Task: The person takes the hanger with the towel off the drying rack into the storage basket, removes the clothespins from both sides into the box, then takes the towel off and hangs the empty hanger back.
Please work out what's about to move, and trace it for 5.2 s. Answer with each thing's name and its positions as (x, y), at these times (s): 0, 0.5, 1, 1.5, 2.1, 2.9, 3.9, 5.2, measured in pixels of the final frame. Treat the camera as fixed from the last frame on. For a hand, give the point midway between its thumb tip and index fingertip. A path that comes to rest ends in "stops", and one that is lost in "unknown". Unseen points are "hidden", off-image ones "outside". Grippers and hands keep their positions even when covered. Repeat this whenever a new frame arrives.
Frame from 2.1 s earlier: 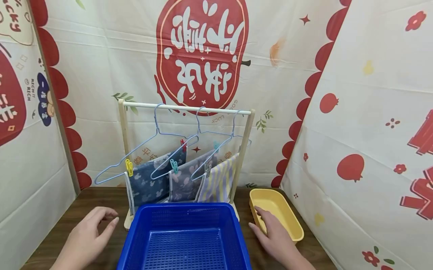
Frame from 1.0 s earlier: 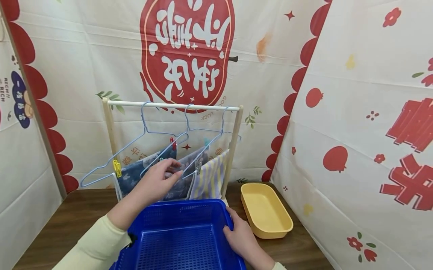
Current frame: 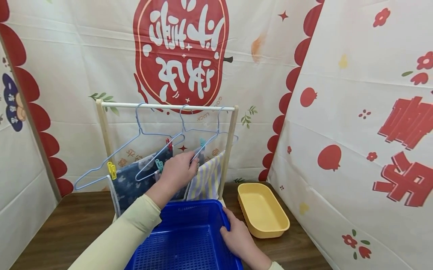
light blue wire hanger: (216, 140) (215, 138) (209, 131) (200, 129) (184, 127) (177, 135) (181, 166) (182, 191)
yellow and lavender striped towel: (206, 179) (206, 179) (206, 173) (195, 175) (181, 176) (175, 195) (175, 218) (179, 239)
gray clothespin: hidden hidden (228, 138) (220, 141) (211, 139) (216, 153) (212, 184) (214, 209)
gray clothespin: hidden hidden (190, 162) (176, 164) (153, 164) (135, 173) (138, 198) (144, 222)
left hand: (203, 162) (201, 159) (194, 154) (181, 153) (159, 155) (140, 159) (142, 188) (149, 212)

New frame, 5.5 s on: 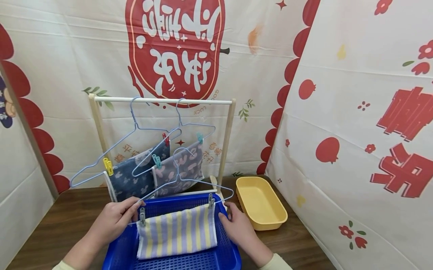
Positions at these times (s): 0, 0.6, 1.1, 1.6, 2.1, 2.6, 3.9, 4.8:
gray clothespin: (211, 201) (212, 201) (213, 200) (214, 200) (217, 201) (217, 199) (247, 180) (247, 174)
right hand: (228, 208) (221, 200) (218, 198) (218, 203) (218, 204) (221, 201) (249, 178) (252, 175)

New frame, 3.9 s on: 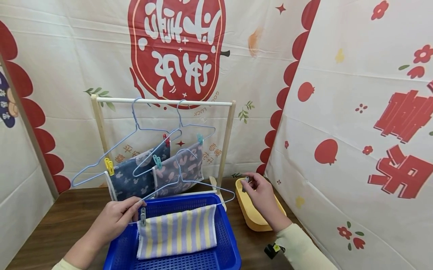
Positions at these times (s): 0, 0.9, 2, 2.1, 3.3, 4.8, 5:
gray clothespin: (246, 181) (247, 175) (244, 184) (245, 185) (242, 190) stops
right hand: (249, 179) (251, 176) (253, 186) (252, 188) (252, 193) (245, 174) (242, 172)

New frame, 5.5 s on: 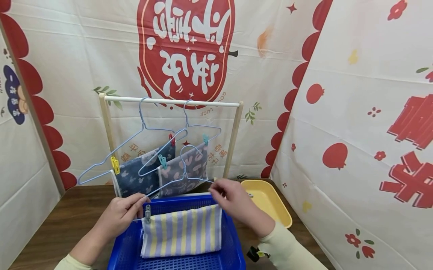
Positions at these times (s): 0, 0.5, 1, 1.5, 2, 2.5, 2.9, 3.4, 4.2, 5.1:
gray clothespin: (147, 213) (149, 212) (151, 210) (151, 211) (150, 210) (152, 208) (156, 201) (168, 194) (203, 173) (246, 166)
right hand: (217, 192) (174, 208) (159, 212) (156, 214) (155, 214) (158, 210) (160, 205) (171, 194) (209, 173) (252, 166)

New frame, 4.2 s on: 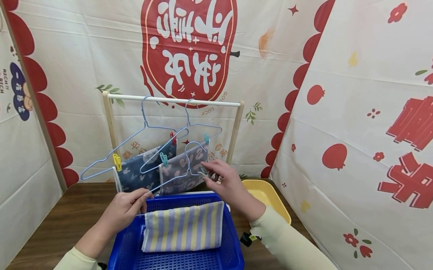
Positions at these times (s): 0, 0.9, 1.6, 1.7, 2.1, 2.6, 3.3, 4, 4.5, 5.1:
gray clothespin: (204, 171) (246, 166) (253, 176) (253, 177) (253, 185) (253, 190) (253, 192) stops
right hand: (209, 171) (252, 166) (261, 180) (262, 182) (263, 189) (264, 192) (265, 195) (267, 196) (264, 192) (256, 180)

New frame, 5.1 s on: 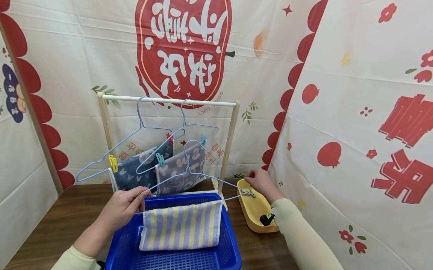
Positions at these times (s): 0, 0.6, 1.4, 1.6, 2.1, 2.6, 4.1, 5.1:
yellow and lavender striped towel: (181, 227) (181, 226) (180, 226) (180, 227) (180, 226) (180, 223) (189, 212) (191, 206)
right hand: (253, 179) (234, 169) (198, 208) (198, 208) (199, 207) (199, 201) (206, 182) (213, 172)

